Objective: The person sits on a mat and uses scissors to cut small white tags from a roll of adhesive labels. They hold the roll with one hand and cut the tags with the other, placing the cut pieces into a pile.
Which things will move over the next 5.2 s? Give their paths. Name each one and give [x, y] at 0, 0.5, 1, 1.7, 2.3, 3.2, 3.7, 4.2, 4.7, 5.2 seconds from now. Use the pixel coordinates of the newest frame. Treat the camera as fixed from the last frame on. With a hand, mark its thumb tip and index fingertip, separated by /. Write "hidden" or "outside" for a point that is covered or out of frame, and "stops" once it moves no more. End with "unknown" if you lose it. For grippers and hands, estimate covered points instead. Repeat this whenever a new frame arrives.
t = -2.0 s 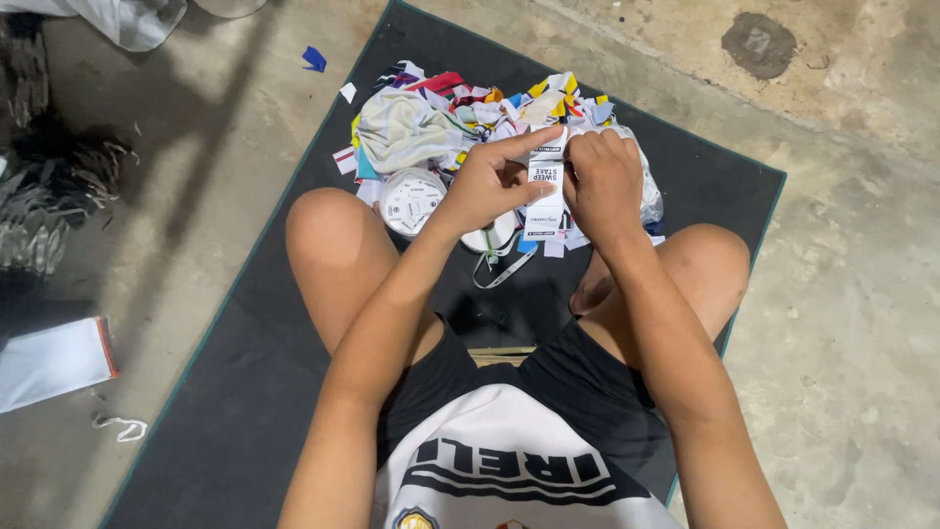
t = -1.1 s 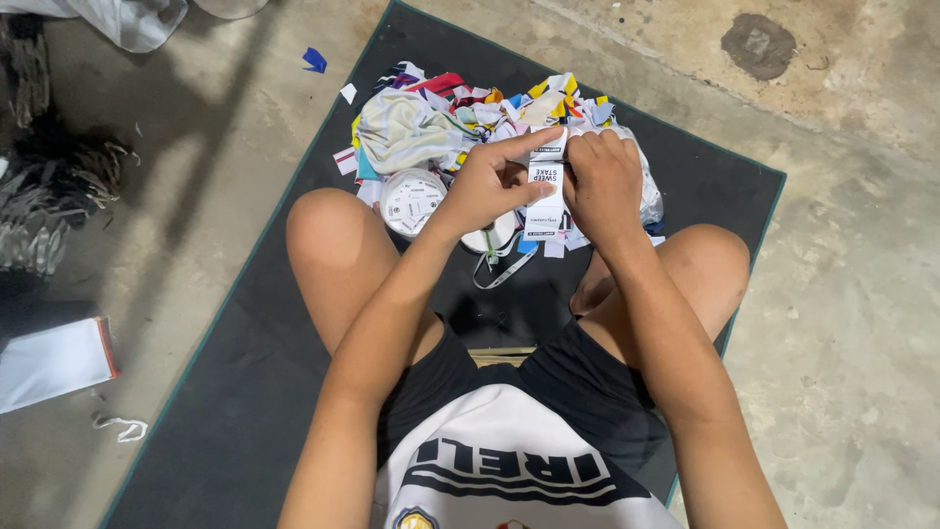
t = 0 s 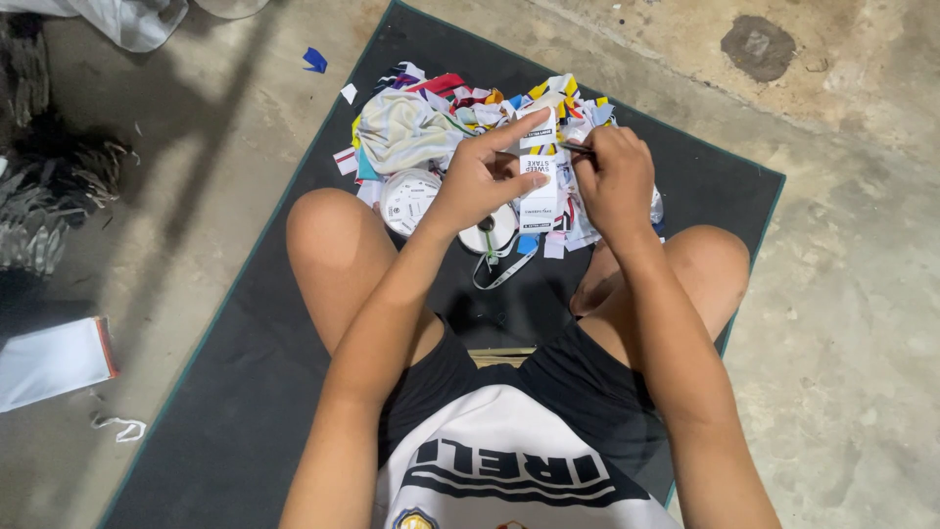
small red-handled scissors: [579, 148] [609, 138] [655, 122] [646, 168] [639, 150] [601, 89] [586, 106] [613, 169] [635, 136] [591, 76]
long white label ribbon: [538, 129] [556, 143] [558, 158] [555, 162] [539, 158] [501, 121] [478, 114] [523, 173] [493, 98] [524, 98]
white printed tag: [538, 194] [550, 201] [440, 166] [411, 195] [404, 184] [398, 184] [398, 184] [398, 184] hidden hidden
left hand: [541, 179]/[544, 115] [553, 198]/[563, 139] [446, 170]/[422, 137] [411, 206]/[407, 206] [414, 207]/[415, 210] [439, 182]/[437, 164] [462, 165]/[475, 183] [497, 140]/[490, 147] [501, 27]/[480, 58] [516, 79]/[527, 93]
right hand: [574, 147]/[591, 157] [564, 152]/[567, 147] [608, 129]/[613, 128] [608, 166]/[605, 161] [593, 169]/[587, 159] [553, 100]/[555, 98] [533, 131]/[533, 119] [556, 191]/[560, 181] [585, 164]/[571, 156] [546, 89]/[551, 89]

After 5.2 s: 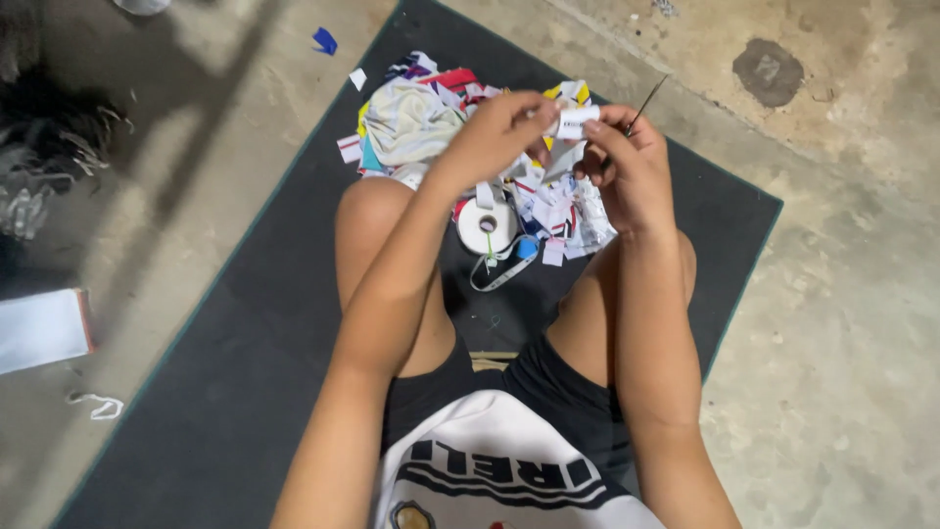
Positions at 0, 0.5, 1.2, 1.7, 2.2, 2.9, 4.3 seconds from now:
small red-handled scissors: [637, 115] [614, 147] [603, 176] [685, 133] [696, 134] [679, 142] [612, 155]
long white label ribbon: [566, 129] [570, 124] [566, 148] [593, 160] [608, 157] [588, 150] [536, 132]
left hand: [562, 112]/[568, 123] [566, 113]/[574, 76] [553, 132]/[566, 105] [567, 177]/[580, 160] [585, 179]/[593, 161] [570, 147]/[581, 139] [543, 144]/[547, 78]
right hand: [589, 123]/[594, 122] [578, 150]/[589, 149] [608, 167]/[563, 138] [631, 114]/[630, 137] [640, 120]/[637, 140] [621, 128]/[624, 131] [610, 164]/[600, 150]

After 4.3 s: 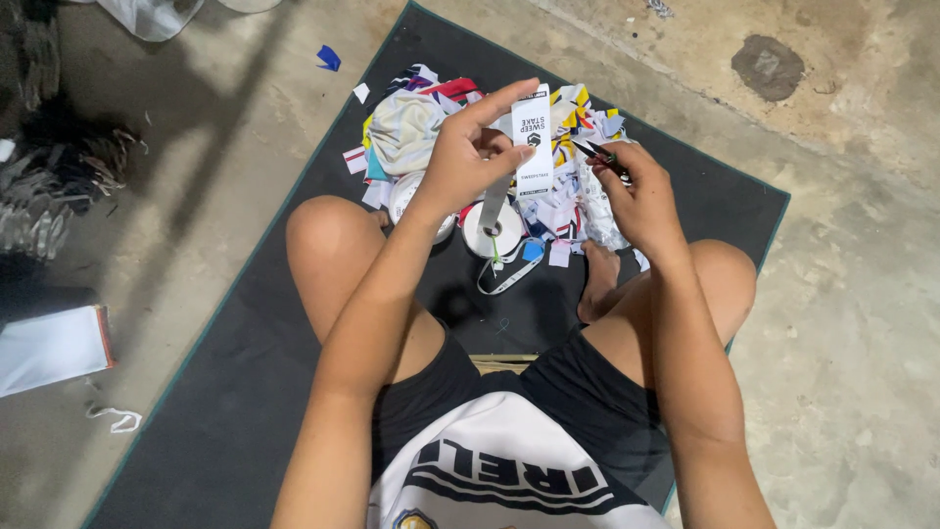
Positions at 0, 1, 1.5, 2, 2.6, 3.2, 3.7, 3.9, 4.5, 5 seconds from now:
small red-handled scissors: [604, 159] [602, 148] [594, 138] [585, 145] [582, 149] [584, 157] [576, 167] stops
long white label ribbon: [526, 140] [543, 138] [539, 136] [537, 136] [544, 137] [546, 140] [551, 145] stops
white printed tag: hidden [543, 170] [537, 178] [533, 185] [539, 186] [541, 192] [544, 197] stops
left hand: [533, 150]/[534, 87] [546, 173]/[559, 109] [542, 182]/[551, 122] [539, 185]/[551, 124] [546, 191]/[556, 125] [547, 195]/[559, 129] stops
right hand: [602, 167]/[592, 154] [605, 152]/[621, 163] [587, 147]/[610, 151] [595, 155]/[602, 156] [591, 158]/[597, 159] [591, 162]/[597, 164] [578, 169]/[583, 167] stops

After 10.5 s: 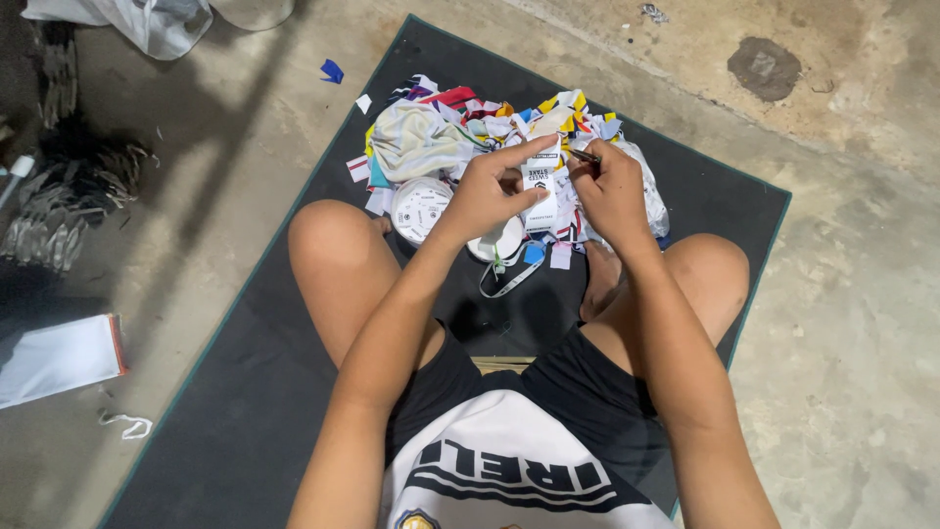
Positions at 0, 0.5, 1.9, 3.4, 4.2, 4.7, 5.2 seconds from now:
small red-handled scissors: [585, 157] [602, 148] [626, 145] [652, 207] [618, 181] [636, 204] [655, 232]
long white label ribbon: [543, 151] [543, 163] [538, 193] [549, 185] [527, 190] [542, 192] [562, 206]
white printed tag: [539, 198] [540, 202] [421, 192] [419, 214] [409, 211] [419, 211] [434, 235]
left hand: [542, 193]/[552, 139] [544, 188]/[555, 146] [427, 199]/[400, 173] [439, 222]/[425, 220] [448, 223]/[443, 217] [395, 194]/[398, 199] [393, 210]/[409, 214]
right hand: [572, 163]/[585, 174] [569, 157]/[578, 156] [579, 158]/[584, 169] [594, 198]/[601, 216] [574, 178]/[580, 190] [583, 199]/[592, 209] [600, 223]/[607, 237]

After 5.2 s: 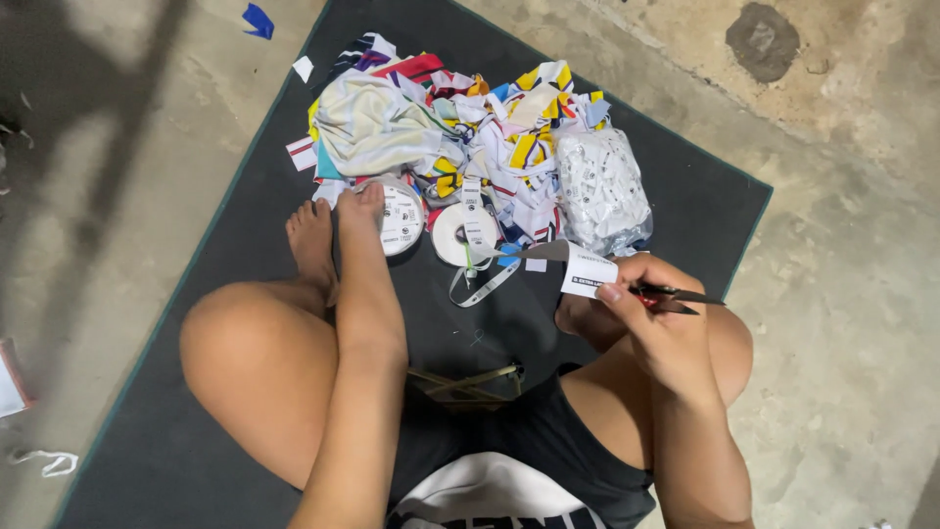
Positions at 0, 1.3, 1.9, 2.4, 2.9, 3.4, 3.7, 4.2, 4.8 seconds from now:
small red-handled scissors: [667, 300] [677, 289] [678, 280] [676, 272] [678, 265] [662, 258] stops
long white label ribbon: [555, 253] [563, 240] [556, 233] [550, 236] [555, 235] [543, 227] stops
white printed tag: [394, 213] [398, 210] [392, 203] [383, 190] [384, 197] stops
left hand: [345, 185]/[364, 188] [363, 184]/[373, 193] [364, 192]/[376, 198] [356, 173]/[359, 178] [373, 212]/[369, 200] [393, 215]/[396, 209] [384, 220]/[383, 219] [407, 239]/[397, 237] [379, 211]/[367, 191]
right hand: [601, 281]/[608, 296] [611, 273]/[617, 290] [609, 264]/[616, 280] [610, 257]/[613, 268] [615, 246]/[621, 261] [588, 246]/[595, 260] [591, 248]/[597, 261] stops

